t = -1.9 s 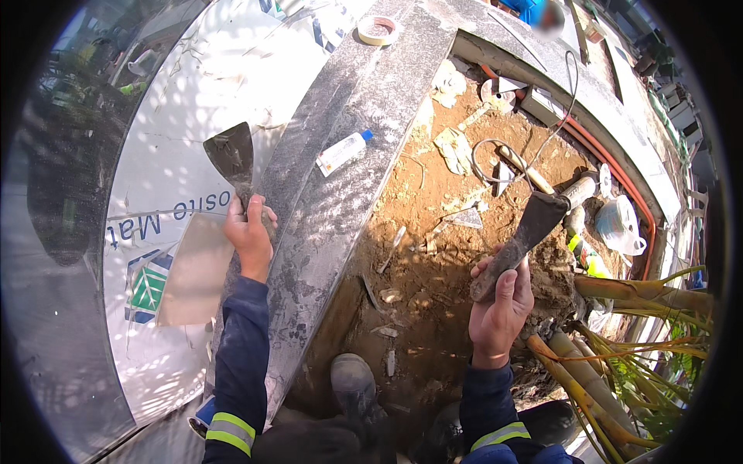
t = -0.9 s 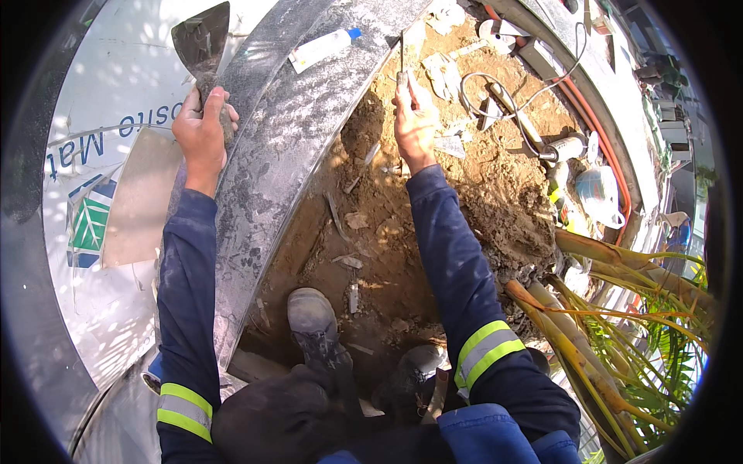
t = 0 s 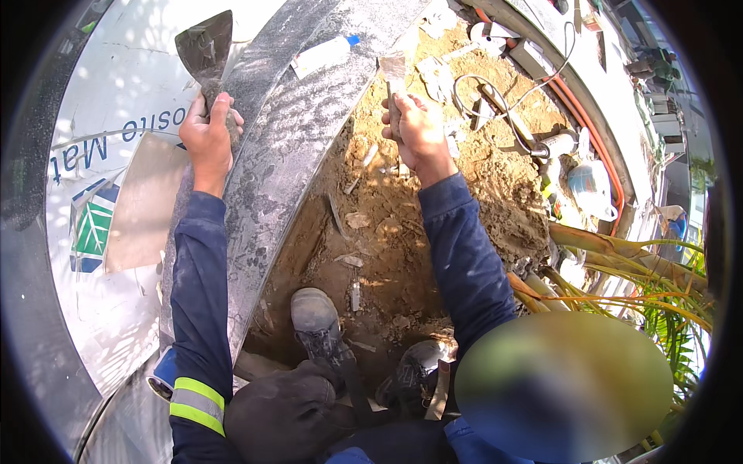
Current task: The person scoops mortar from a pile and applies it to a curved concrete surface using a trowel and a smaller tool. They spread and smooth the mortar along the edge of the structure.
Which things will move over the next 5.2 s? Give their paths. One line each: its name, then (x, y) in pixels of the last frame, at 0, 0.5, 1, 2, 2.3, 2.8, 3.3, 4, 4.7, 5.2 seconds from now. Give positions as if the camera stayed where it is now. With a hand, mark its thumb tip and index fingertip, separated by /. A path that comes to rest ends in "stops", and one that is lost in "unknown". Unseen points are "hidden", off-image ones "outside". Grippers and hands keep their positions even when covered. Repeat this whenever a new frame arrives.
narrow putty knife: (395, 93) (463, 38) (437, 60) (405, 104) (375, 119) (376, 106) (391, 102) (422, 70) (384, 98) (407, 115)
right hand: (394, 96)/(386, 98) (457, 54)/(453, 49) (429, 75)/(433, 63) (393, 116)/(397, 103) (368, 133)/(376, 118) (365, 118)/(371, 109) (382, 112)/(389, 102) (413, 88)/(417, 76) (380, 120)/(386, 108) (411, 139)/(408, 133)

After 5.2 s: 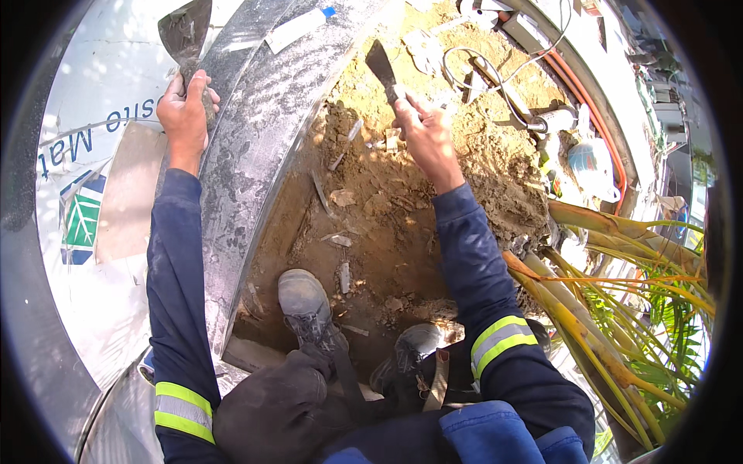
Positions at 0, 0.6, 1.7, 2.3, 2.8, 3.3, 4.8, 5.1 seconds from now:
wide mortar-covered trowel: (188, 60) (192, 68) (276, 137) (273, 290) (116, 386) (110, 378) (113, 388) (112, 387)
narrow putty knife: (391, 87) (427, 10) (472, 130) (455, 342) (392, 106) (363, 86) (322, 135) (309, 162)
left hand: (202, 74)/(204, 72) (204, 74)/(207, 70) (274, 187)/(258, 144) (278, 344)/(229, 262) (138, 415)/(128, 376) (132, 412)/(110, 349) (137, 422)/(110, 355) (137, 428)/(111, 355)
right hand: (395, 111)/(393, 106) (438, 10)/(440, 20) (477, 164)/(484, 132) (469, 360)/(467, 338) (401, 118)/(388, 112) (362, 97)/(368, 87) (311, 152)/(327, 130) (300, 178)/(316, 155)

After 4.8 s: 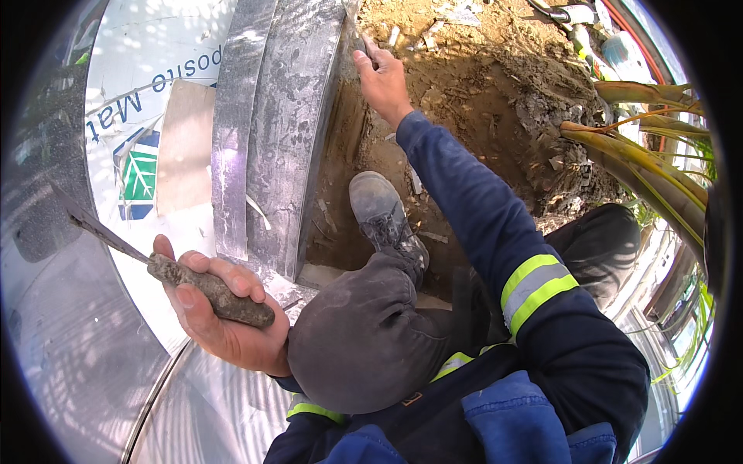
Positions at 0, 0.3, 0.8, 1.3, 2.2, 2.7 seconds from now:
wide mortar-covered trowel: (153, 263) (152, 262) (154, 271) (164, 253) stops
narrow putty knife: (361, 41) (356, 67) (393, 37) outside (358, 52) (394, 74)
left hand: (171, 292)/(159, 240) (169, 296)/(160, 239) (171, 302)/(163, 248) (177, 288)/(176, 231) stops
right hand: (355, 54)/(365, 38) (350, 80)/(361, 62) (396, 53)/(400, 36) outside (368, 71)/(369, 58) (408, 73)/(394, 79)

